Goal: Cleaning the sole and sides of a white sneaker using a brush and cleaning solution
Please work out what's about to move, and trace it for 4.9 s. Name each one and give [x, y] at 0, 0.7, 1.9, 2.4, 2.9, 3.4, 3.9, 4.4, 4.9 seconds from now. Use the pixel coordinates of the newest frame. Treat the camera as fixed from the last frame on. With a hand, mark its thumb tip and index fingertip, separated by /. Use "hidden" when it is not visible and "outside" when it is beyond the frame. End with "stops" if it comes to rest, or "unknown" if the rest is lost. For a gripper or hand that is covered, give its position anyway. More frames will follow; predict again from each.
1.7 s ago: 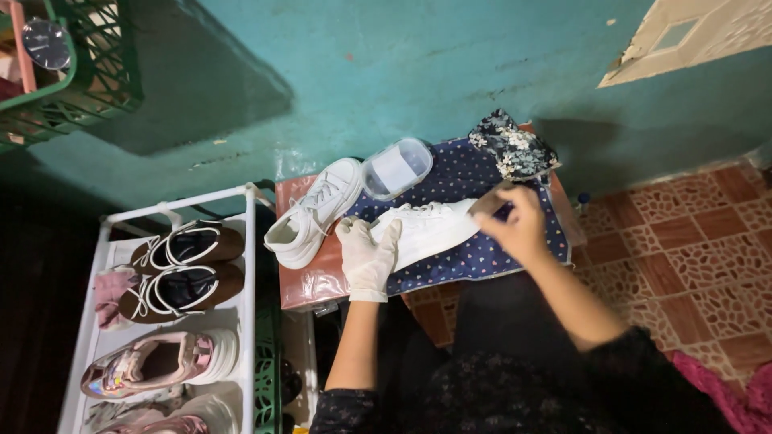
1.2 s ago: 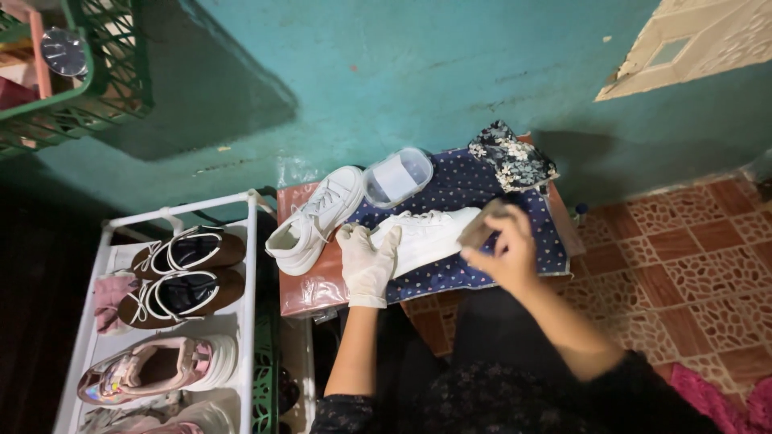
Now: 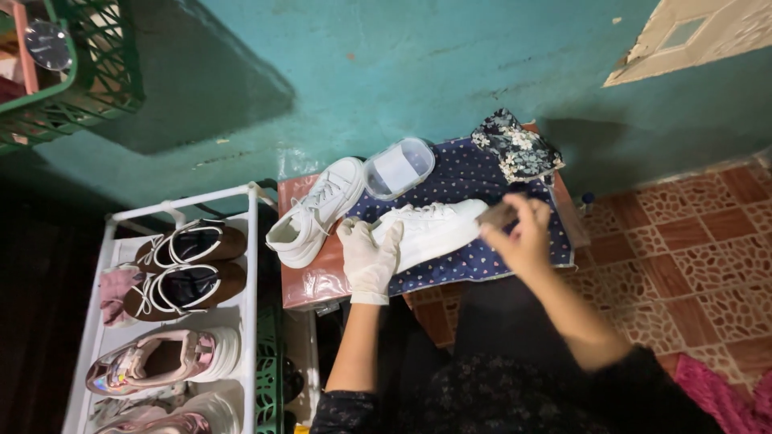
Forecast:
white lace-up sneaker: [427, 231] [434, 248] [421, 252] [423, 251] [434, 233] [445, 228] [448, 229] stops
small brown scrub brush: [497, 216] [481, 186] hidden hidden [454, 181] [477, 211] [474, 234] [505, 211] [475, 240]
left hand: [401, 227]/[378, 230] [417, 280]/[391, 278] [419, 275]/[395, 276] [419, 275]/[396, 275] [425, 253]/[393, 245] [450, 278]/[405, 229] [451, 276]/[416, 253] [458, 282]/[417, 259] [455, 278]/[415, 251]
right hand: [483, 233]/[503, 200] [466, 200]/[488, 168] [376, 186]/[395, 163] [366, 179]/[393, 160] [443, 202]/[451, 166] [457, 228]/[475, 205] [460, 241]/[478, 220] [485, 228]/[503, 208] [465, 245]/[482, 223]

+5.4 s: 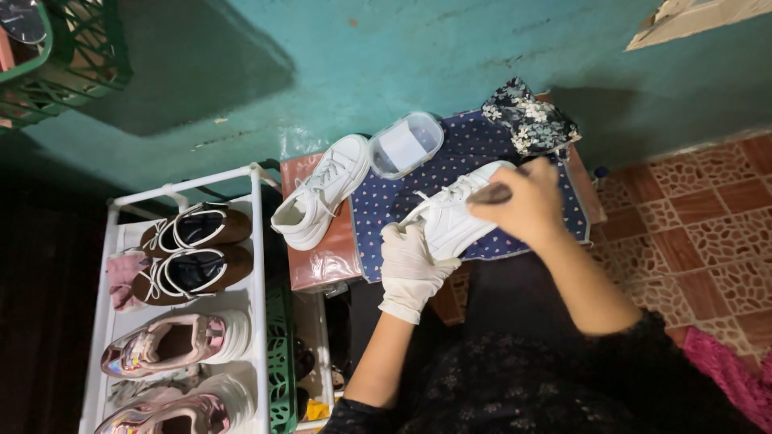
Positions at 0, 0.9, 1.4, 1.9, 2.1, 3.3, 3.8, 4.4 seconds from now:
small brown scrub brush: [490, 195] [464, 197] [470, 219] [498, 196] [497, 195] [467, 212] [493, 202] [492, 202]
left hand: [456, 255]/[410, 222] [447, 262]/[411, 214] [450, 261]/[419, 235] [441, 253]/[420, 251] [442, 253]/[423, 254] [438, 250]/[419, 251] [439, 253]/[418, 246] [424, 234]/[411, 220]
right hand: [464, 217]/[486, 193] [439, 224]/[454, 192] [458, 238]/[474, 186] [471, 215]/[500, 170] [473, 215]/[501, 167] [449, 228]/[473, 173] [469, 228]/[494, 172] [464, 228]/[490, 168]

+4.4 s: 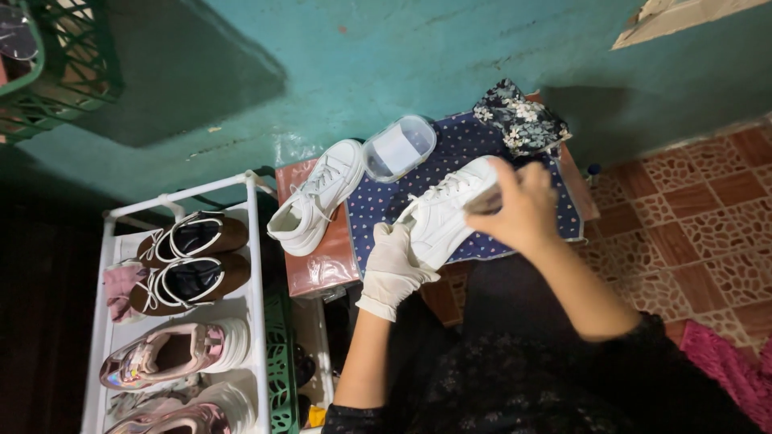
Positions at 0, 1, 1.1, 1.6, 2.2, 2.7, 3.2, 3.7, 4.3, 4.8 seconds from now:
white lace-up sneaker: [449, 210] [441, 209] [443, 205] [444, 199] [446, 200] [445, 210] [448, 209] [443, 205] [434, 194] [429, 196]
small brown scrub brush: [485, 201] [476, 210] [466, 218] [436, 240] [438, 241] [502, 190] [512, 169] [479, 204] [433, 241] [428, 229]
left hand: [419, 236]/[405, 222] [404, 215]/[393, 218] [405, 213]/[393, 217] [405, 209]/[390, 215] [406, 208]/[389, 216] [432, 282]/[402, 230] [416, 264]/[404, 222] [430, 272]/[402, 217] [437, 274]/[376, 219] [425, 268]/[379, 220]
right hand: [458, 227]/[481, 167] [454, 236]/[475, 180] [443, 239]/[466, 182] [421, 263]/[433, 203] [427, 261]/[438, 201] [486, 216]/[507, 159] [493, 191]/[524, 148] [458, 229]/[482, 184] [422, 262]/[426, 209] [410, 252]/[415, 197]

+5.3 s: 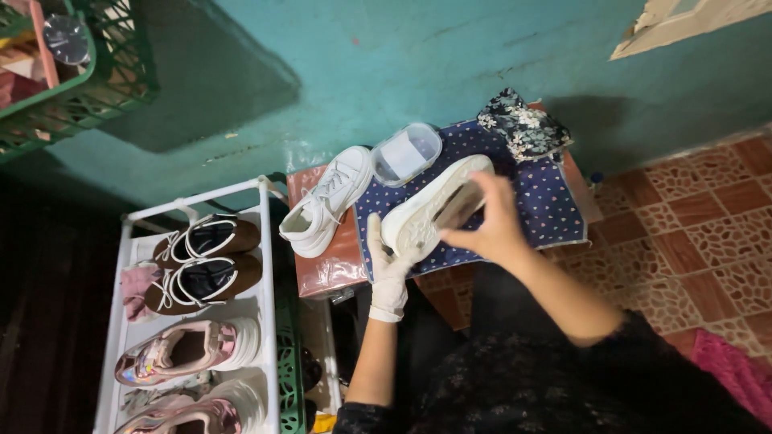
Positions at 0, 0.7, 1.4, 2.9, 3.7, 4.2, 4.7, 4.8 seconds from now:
white lace-up sneaker: [437, 207] [454, 207] [454, 195] [448, 196] [449, 200] [447, 205] [449, 200] [449, 194]
small brown scrub brush: [460, 206] [454, 216] [422, 237] [434, 221] [439, 236] [451, 197] [425, 206] [414, 213]
left hand: [423, 251]/[370, 217] [422, 233]/[416, 207] [433, 234]/[417, 202] [395, 209]/[409, 204] [430, 240]/[414, 208] [404, 217]/[408, 207] [407, 200]/[423, 200] [407, 200]/[423, 200]
right hand: [447, 228]/[479, 167] [439, 239]/[465, 187] [415, 255]/[426, 200] [426, 254]/[432, 197] [429, 266]/[435, 219] [432, 224]/[439, 188] [411, 217]/[421, 188] [400, 230]/[407, 195]

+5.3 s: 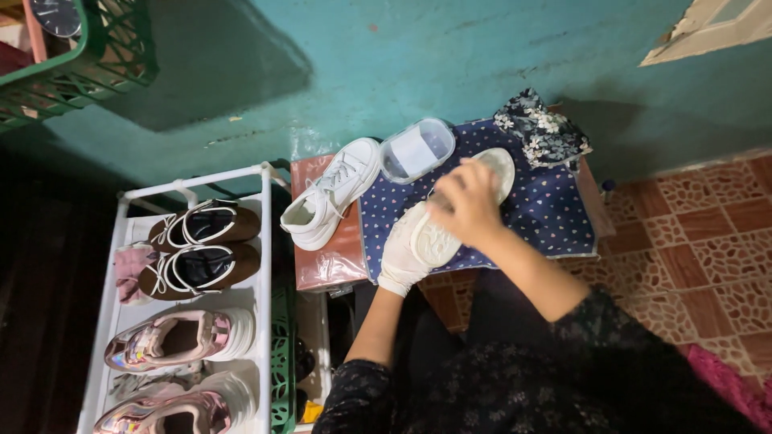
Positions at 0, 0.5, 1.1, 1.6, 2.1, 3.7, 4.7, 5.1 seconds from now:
small brown scrub brush: [442, 200] [419, 248] [429, 231] [435, 241] [445, 242] [478, 202] [450, 191] [425, 131]
left hand: [419, 207]/[433, 205] [423, 216]/[432, 207] [426, 225]/[427, 206] [430, 235]/[428, 209] [414, 215]/[430, 211] [416, 223]/[422, 212] [406, 200]/[423, 200] [437, 239]/[420, 206]
right hand: [422, 215]/[433, 196] [406, 247]/[417, 233] [415, 239]/[426, 216] [413, 263]/[434, 235] [424, 273]/[442, 244] [456, 225]/[481, 185] [433, 216]/[459, 163] [410, 144]/[435, 99]

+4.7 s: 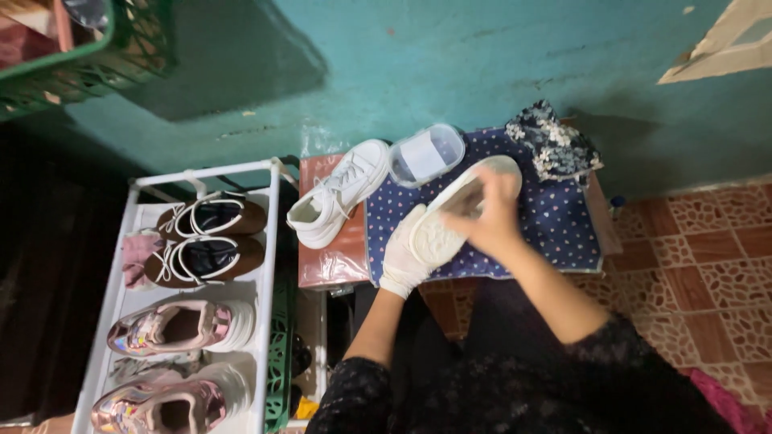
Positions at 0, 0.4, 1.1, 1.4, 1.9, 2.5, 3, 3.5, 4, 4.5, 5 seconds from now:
small brown scrub brush: [463, 200] [442, 138] hidden hidden hidden hidden [421, 142] [444, 145] [447, 155] [448, 154] [474, 221]
left hand: [419, 206]/[436, 207] [447, 247]/[432, 213] [448, 238]/[433, 204] [456, 255]/[431, 206] [454, 255]/[429, 212] [457, 253]/[432, 212] [447, 250]/[430, 214] [444, 250]/[430, 217] [445, 252]/[429, 217] [457, 261]/[425, 212] [454, 252]/[432, 212]
right hand: [444, 223]/[474, 172] [425, 150]/[453, 106] [407, 173]/[430, 137] [407, 167]/[431, 134] [403, 165]/[430, 133] [405, 169]/[428, 134] [403, 157]/[427, 115] [438, 173]/[452, 124] [441, 181]/[454, 134] [442, 181]/[455, 133] [461, 255]/[482, 193]

